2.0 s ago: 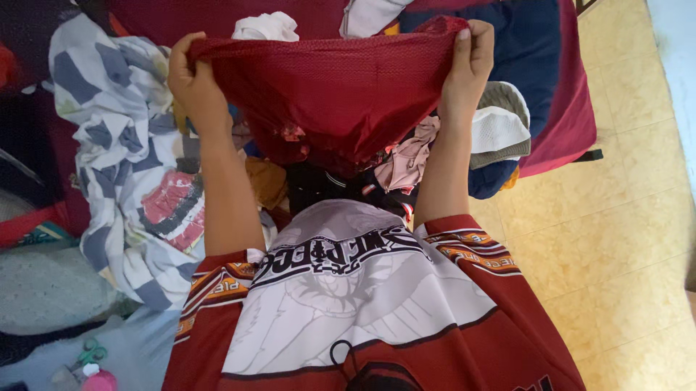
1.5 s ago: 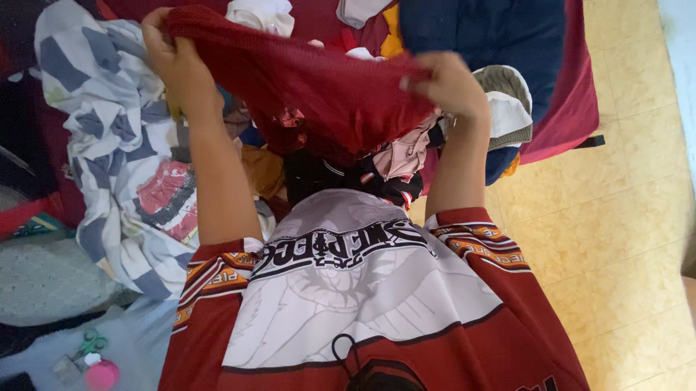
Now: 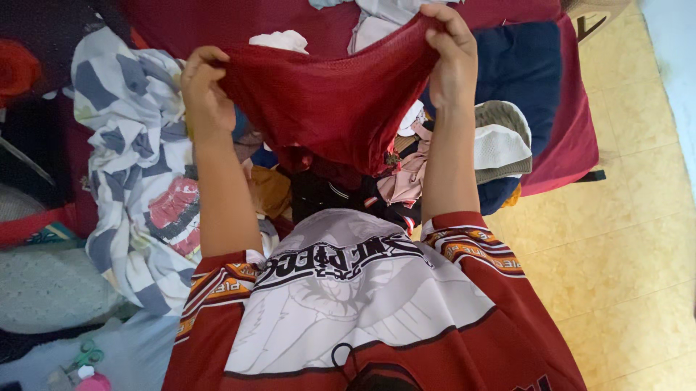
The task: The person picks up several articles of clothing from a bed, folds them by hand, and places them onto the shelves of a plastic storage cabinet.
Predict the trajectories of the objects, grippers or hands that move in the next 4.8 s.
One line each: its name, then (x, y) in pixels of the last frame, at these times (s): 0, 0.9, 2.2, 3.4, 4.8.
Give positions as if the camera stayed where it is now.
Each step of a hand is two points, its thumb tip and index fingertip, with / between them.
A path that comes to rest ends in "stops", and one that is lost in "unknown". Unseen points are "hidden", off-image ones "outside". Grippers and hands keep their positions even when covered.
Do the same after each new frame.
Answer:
red garment with pink floral pattern: (332, 106) (323, 124) (329, 136) (347, 137) (329, 114)
left hand: (223, 73)/(221, 62) (223, 67)/(225, 45) (299, 95)/(304, 89) (325, 113)/(319, 107) (246, 66)/(257, 68)
right hand: (430, 38)/(428, 8) (393, 88)/(398, 70) (335, 96)/(332, 100) (360, 88)/(358, 90) (391, 58)/(388, 61)

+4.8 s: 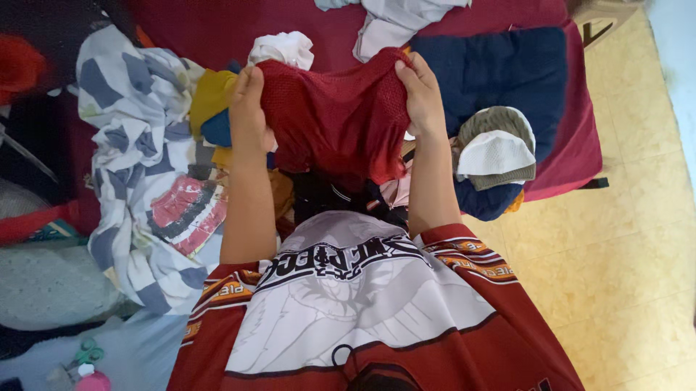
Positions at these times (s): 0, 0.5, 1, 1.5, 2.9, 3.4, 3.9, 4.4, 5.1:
red garment with pink floral pattern: (335, 119) (353, 138) (337, 128) (353, 134) (322, 120) (357, 133) (369, 137) (388, 138) (381, 126)
left hand: (253, 69)/(264, 71) (352, 118)/(341, 89) (323, 98)/(322, 92) (321, 127)/(326, 113) (221, 89)/(224, 76) (342, 101)/(348, 103) (331, 131)/(342, 101) (301, 124)/(303, 123) (263, 53)/(267, 44)
right hand: (398, 64)/(395, 67) (351, 102)/(345, 92) (361, 137)/(359, 129) (376, 81)/(360, 62) (373, 101)/(370, 86) (372, 119)/(371, 82) (385, 122)/(380, 107) (420, 124)/(414, 112) (424, 124)/(418, 116)

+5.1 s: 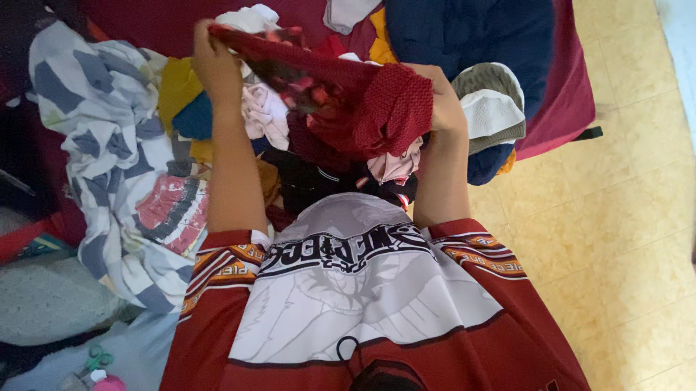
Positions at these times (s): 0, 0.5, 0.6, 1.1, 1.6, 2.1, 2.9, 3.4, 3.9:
red garment with pink floral pattern: (353, 100) (370, 106) (369, 102) (347, 88) (332, 104) (326, 92) (314, 109) (325, 97) (318, 121)
left hand: (216, 32)/(218, 21) (344, 85)/(352, 83) (341, 106)/(354, 103) (317, 106)/(321, 87) (335, 111)/(329, 84) (317, 78)/(311, 63) (295, 89)/(292, 76) (281, 98)/(282, 82) (280, 131)/(269, 105)
right hand: (396, 94)/(388, 86) (387, 84)/(376, 72) (384, 72)/(374, 55) (363, 57)/(351, 38) (343, 71)/(343, 35) (331, 115)/(328, 89) (338, 124)/(330, 105) (371, 58)/(377, 41) (353, 115)/(366, 84)

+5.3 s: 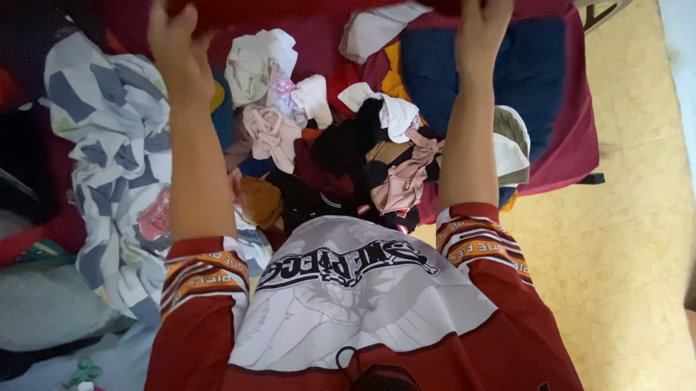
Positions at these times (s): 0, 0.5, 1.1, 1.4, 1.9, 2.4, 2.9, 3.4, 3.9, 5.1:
red garment with pink floral pattern: (321, 9) (335, 113) (340, 141) (339, 169) (339, 177) (339, 148) (332, 142) (329, 131) (323, 131) (337, 134)
left hand: (187, 22)/(179, 4) (272, 171)/(269, 166) (263, 214)/(258, 207) (252, 250)/(249, 244) (285, 241)/(279, 225) (289, 159)/(277, 142) (268, 139)/(265, 136) (253, 115)/(250, 113) (255, 122)/(255, 119) (330, 132)/(327, 121)
right hand: (464, 17)/(470, 4) (409, 165)/(408, 153) (434, 176)/(426, 164) (444, 197)/(443, 195) (403, 209)/(399, 195) (390, 133)/(389, 119) (382, 100)/(381, 95) (362, 68)/(361, 62) (290, 101)/(285, 101) (401, 67)/(401, 66)

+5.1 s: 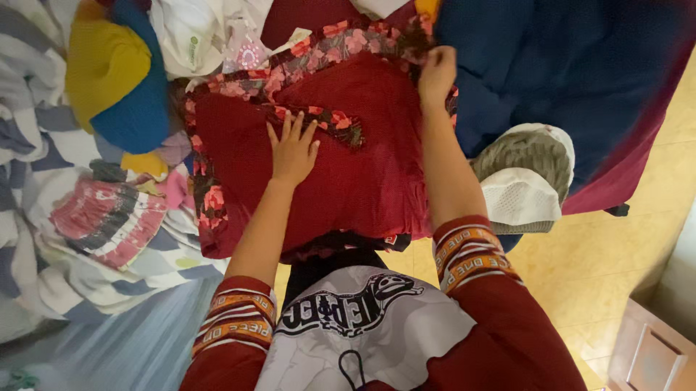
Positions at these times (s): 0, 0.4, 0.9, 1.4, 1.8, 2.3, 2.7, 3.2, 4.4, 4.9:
red garment with pink floral pattern: (326, 141) (323, 153) (315, 174) (314, 198) (319, 177) (316, 161) (312, 115) (297, 106) (345, 95) (367, 101)
left hand: (315, 141)/(314, 121) (282, 155)/(278, 135) (287, 234)/(283, 214) (239, 252)/(238, 243) (245, 237)/(244, 231) (186, 194)/(190, 186) (164, 95)/(164, 82) (226, 117)/(217, 93) (322, 127)/(318, 113) (301, 131)/(284, 125)
right hand: (434, 49)/(435, 48) (350, 156)/(348, 144) (364, 222)/(360, 200) (390, 238)/(392, 228) (390, 234)/(394, 226) (424, 181)/(425, 176) (430, 82)/(432, 73) (349, 96)/(357, 66) (365, 131)/(379, 111) (355, 154)/(364, 117)

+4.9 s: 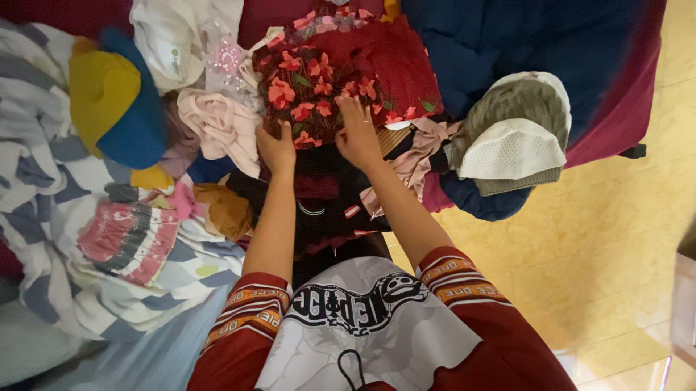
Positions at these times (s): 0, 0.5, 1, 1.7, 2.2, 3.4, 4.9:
red garment with pink floral pattern: (344, 80) (372, 66) (407, 56) (376, 101) (324, 162) outside outside
left hand: (286, 122)/(269, 120) (353, 86)/(338, 52) (385, 85)/(366, 78) (344, 133)/(343, 114) (311, 192)/(294, 166) outside outside
right hand: (342, 136)/(343, 95) (376, 120)/(390, 90) (443, 89)/(460, 82) (395, 126)/(393, 123) (352, 180)/(359, 161) outside outside

